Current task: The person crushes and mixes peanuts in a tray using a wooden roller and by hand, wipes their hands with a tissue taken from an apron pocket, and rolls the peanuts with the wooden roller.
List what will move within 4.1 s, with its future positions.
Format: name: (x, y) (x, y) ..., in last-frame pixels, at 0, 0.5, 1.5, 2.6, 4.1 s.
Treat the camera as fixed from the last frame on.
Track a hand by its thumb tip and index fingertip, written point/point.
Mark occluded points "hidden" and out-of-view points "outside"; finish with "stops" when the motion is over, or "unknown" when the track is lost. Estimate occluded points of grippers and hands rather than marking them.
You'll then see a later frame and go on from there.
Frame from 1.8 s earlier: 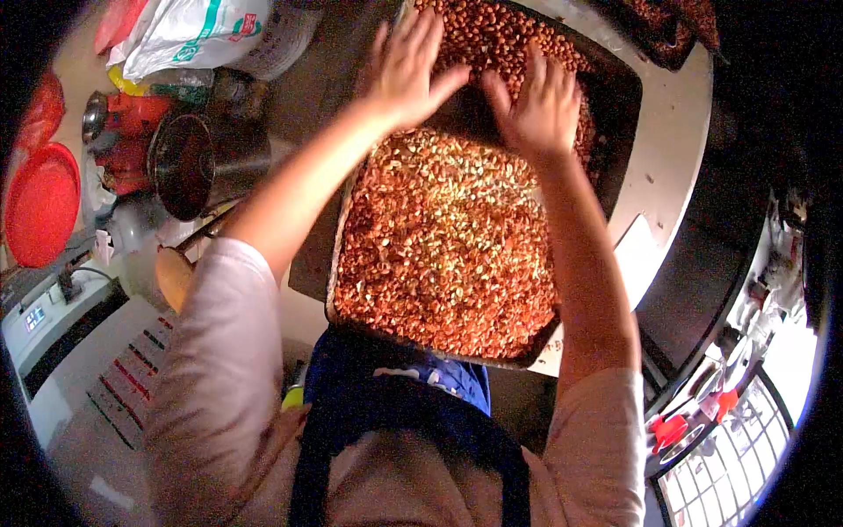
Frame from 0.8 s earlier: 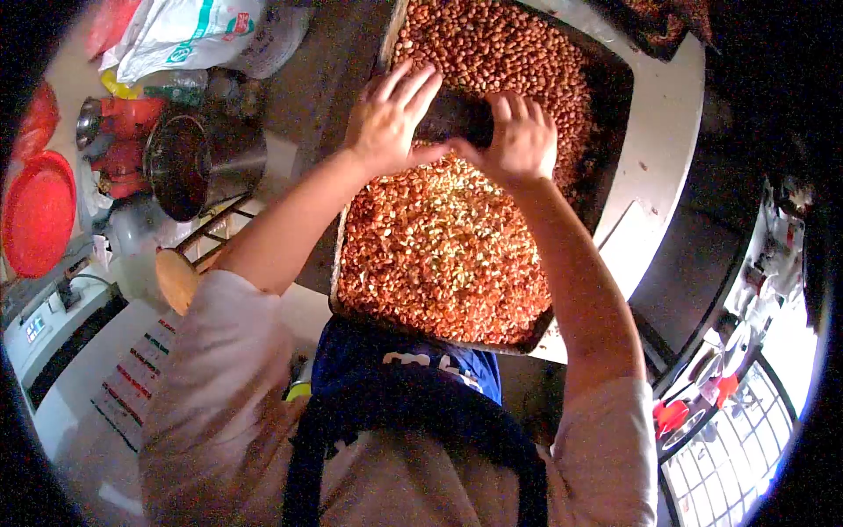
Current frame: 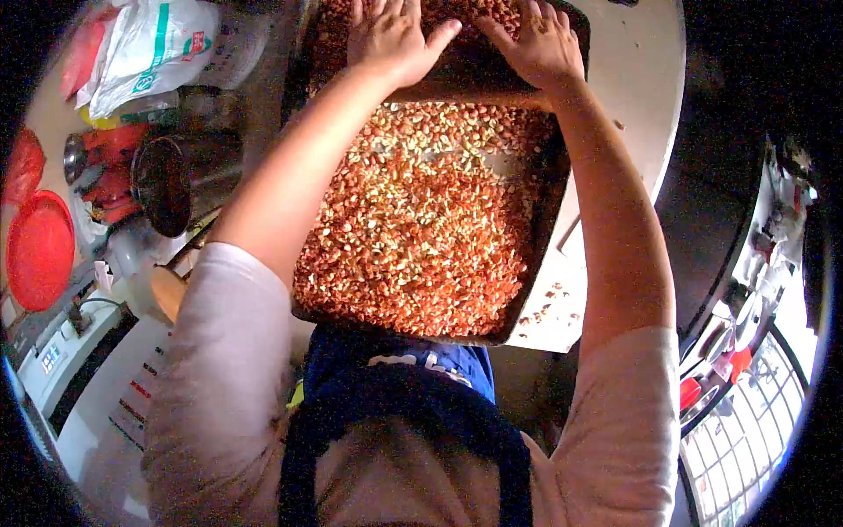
dark wooden roller: (468, 76) (471, 139) (481, 45) (479, 123) (378, 108)
left hand: (450, 36)/outside (465, 176)/(443, 106) outside (460, 166)/(473, 108) (360, 146)/(345, 80)
right hand: (492, 31)/(535, 8) (496, 141)/(526, 119) outside (517, 159)/(535, 105) (390, 138)/(410, 76)

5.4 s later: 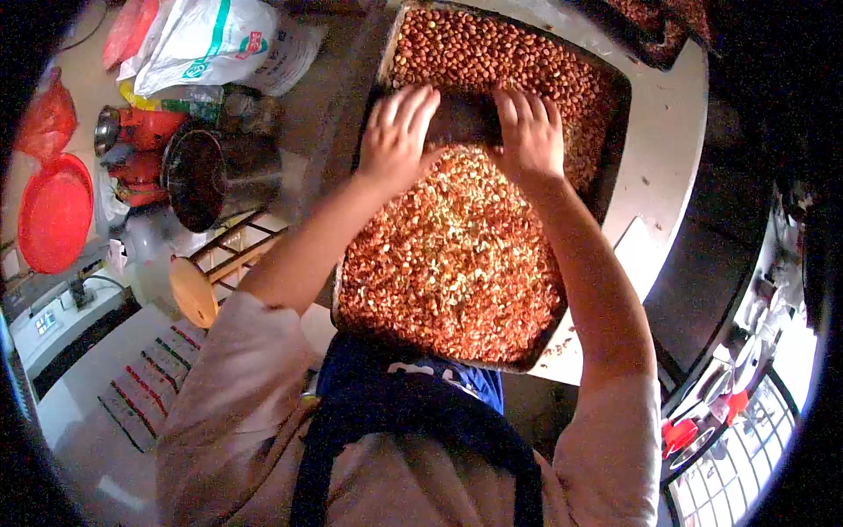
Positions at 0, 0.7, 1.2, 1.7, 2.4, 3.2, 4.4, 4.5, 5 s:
dark wooden roller: (461, 119) (515, 93) (528, 134) (535, 86) (556, 104) (454, 113) (492, 80) (490, 100) (540, 141)
left hand: (447, 148)/(435, 91) (516, 53)/(472, 3) (523, 166)/(507, 96) (543, 33)/outside (559, 66)/(529, 12) (443, 134)/(424, 78) (494, 47)/outside (498, 100)/(474, 32) (519, 159)/(537, 110)
right hand: (486, 139)/(498, 85) (536, 47)/(574, 33) (535, 138)/(568, 111) (569, 36)/(599, 32) (574, 67)/(612, 61) (467, 125)/(493, 74) (507, 44)/(556, 31) (505, 89)/(549, 61) (549, 160)/(579, 118)

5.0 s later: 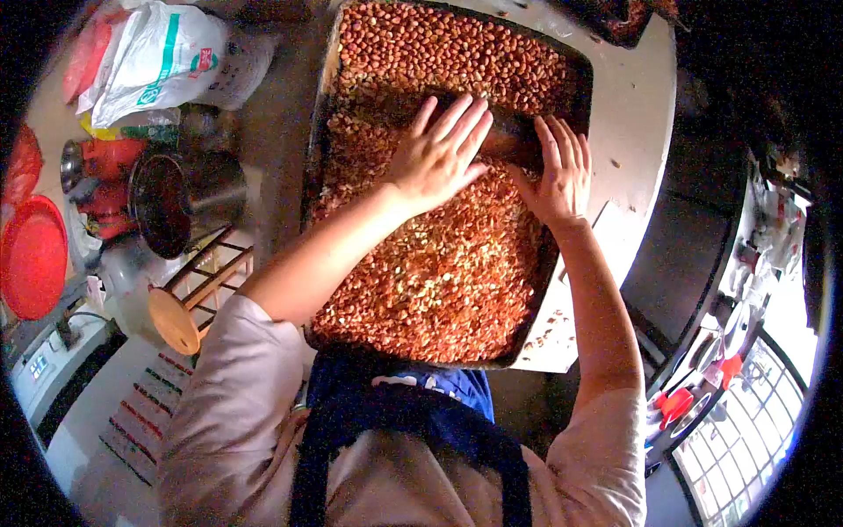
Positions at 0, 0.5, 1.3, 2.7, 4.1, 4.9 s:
dark wooden roller: (498, 134) (509, 102) (507, 136) (422, 88) (489, 119) (507, 97)
left hand: (478, 156)/(492, 103) (515, 111)/(488, 45) (503, 162)/(488, 92) (419, 85)/(384, 17) (455, 140)/(466, 89) (486, 126)/(495, 63)
right hand: (509, 153)/(539, 107) (522, 96)/(553, 65) (523, 134)/(552, 100) (426, 85)/(475, 45) (498, 133)/(523, 87) (511, 77)/(550, 58)

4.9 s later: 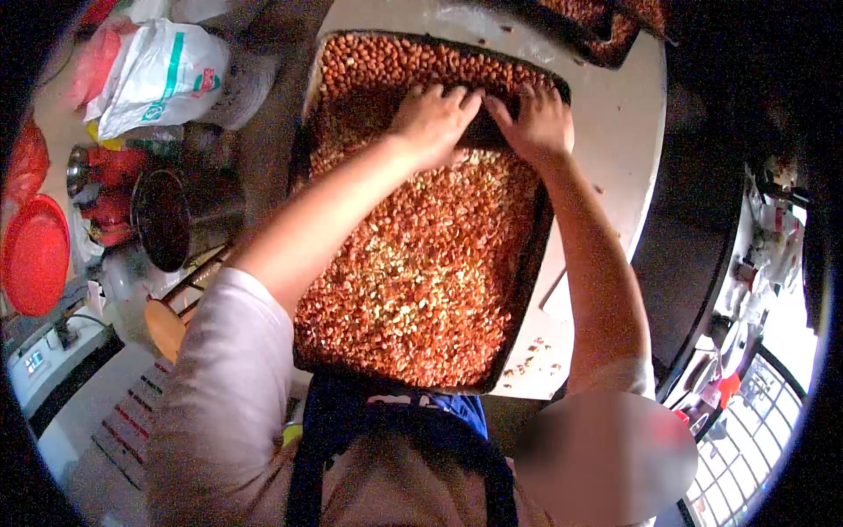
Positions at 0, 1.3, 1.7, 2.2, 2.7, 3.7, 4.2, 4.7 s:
dark wooden roller: (482, 126) (285, 257) (287, 255) (291, 255) (291, 254) (285, 256) stops
left hand: (462, 155)/(470, 92) (291, 297)/(286, 264) (294, 293)/(281, 253) (296, 294)/(289, 257) (297, 296)/(288, 259) (294, 296)/(288, 260) (288, 289)/(276, 250) (286, 288)/(279, 252)
right hand: (484, 106)/(527, 84) (510, 60)/(510, 53) (394, 151)/(386, 138) (390, 179)/(391, 169) (368, 153)/(368, 145) (410, 189)/(386, 158) (433, 169)/(414, 139) (489, 191)/(494, 180)

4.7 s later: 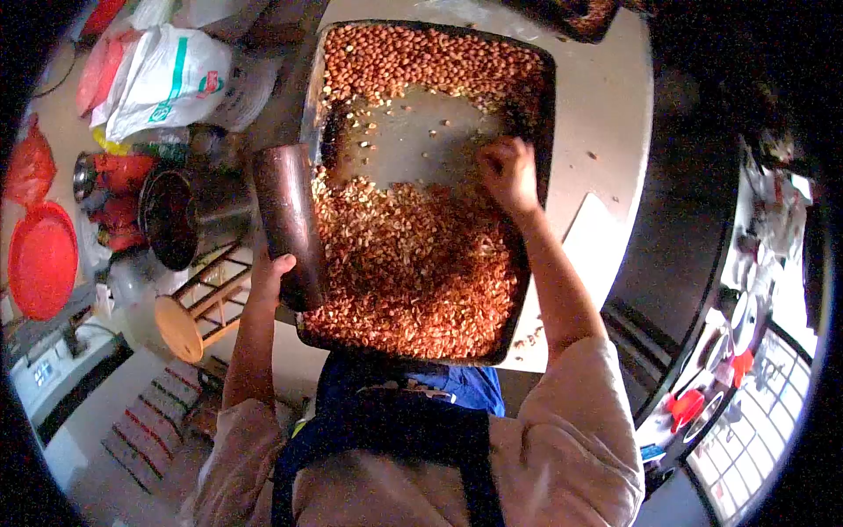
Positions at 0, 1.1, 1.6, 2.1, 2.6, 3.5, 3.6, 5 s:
dark wooden roller: (290, 227) (214, 295) (212, 233) (241, 271) (238, 281) (189, 304) (188, 302) (205, 305)
metal tray of peanuts: (421, 187) (424, 203) (413, 221) stops
flat white scraper: (590, 244) (590, 244) (590, 244) (604, 198) (536, 94) stops
left hand: (291, 260)/(285, 228) (198, 313)/(226, 292) (204, 249)/(227, 235) (237, 284)/(250, 276) (232, 297)/(254, 281) (180, 325)/(208, 311) (180, 323)/(208, 309) (198, 333)/(212, 310)
right hand: (486, 162)/(490, 151) (332, 294)/(335, 268) (505, 319)/(526, 300) (596, 207)/(596, 207) (566, 98)/(582, 91) (307, 293)/(289, 286) (319, 319)/(300, 311) (283, 230)/(278, 219)

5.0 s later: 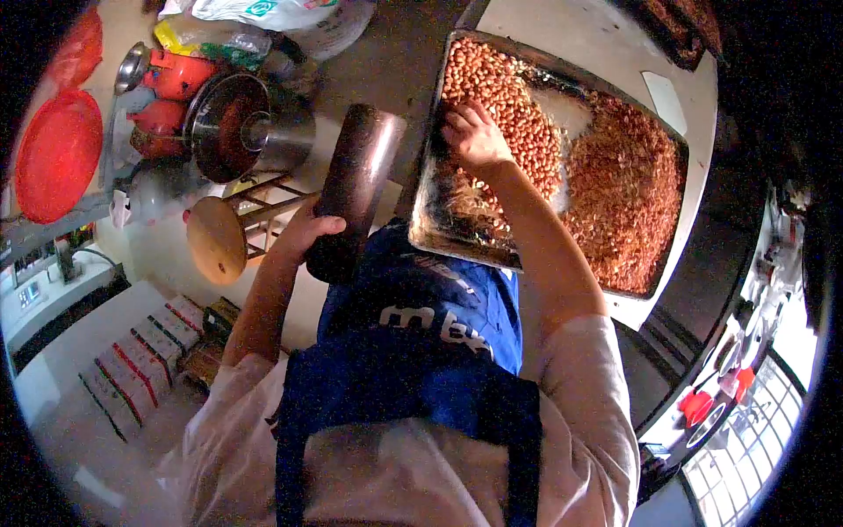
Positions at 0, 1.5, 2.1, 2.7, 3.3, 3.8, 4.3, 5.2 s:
dark wooden roller: (354, 192) (502, 209) (502, 195) (503, 161) (505, 187) (509, 168) (508, 146) (519, 223)
left hand: (344, 224)/(352, 204) (492, 222)/(482, 167) (505, 212)/(491, 151) (497, 168)/(480, 115) (497, 206)/(482, 151) (512, 199)/(489, 136) (518, 156)/(498, 92) (486, 246)/(491, 199)
right hand: (456, 137)/(450, 127) (520, 212)/(531, 189) (513, 199)/(534, 177) (521, 159)/(541, 135) (515, 194)/(536, 160) (523, 181)/(540, 153) (519, 136)/(540, 121) (558, 206)/(561, 177)

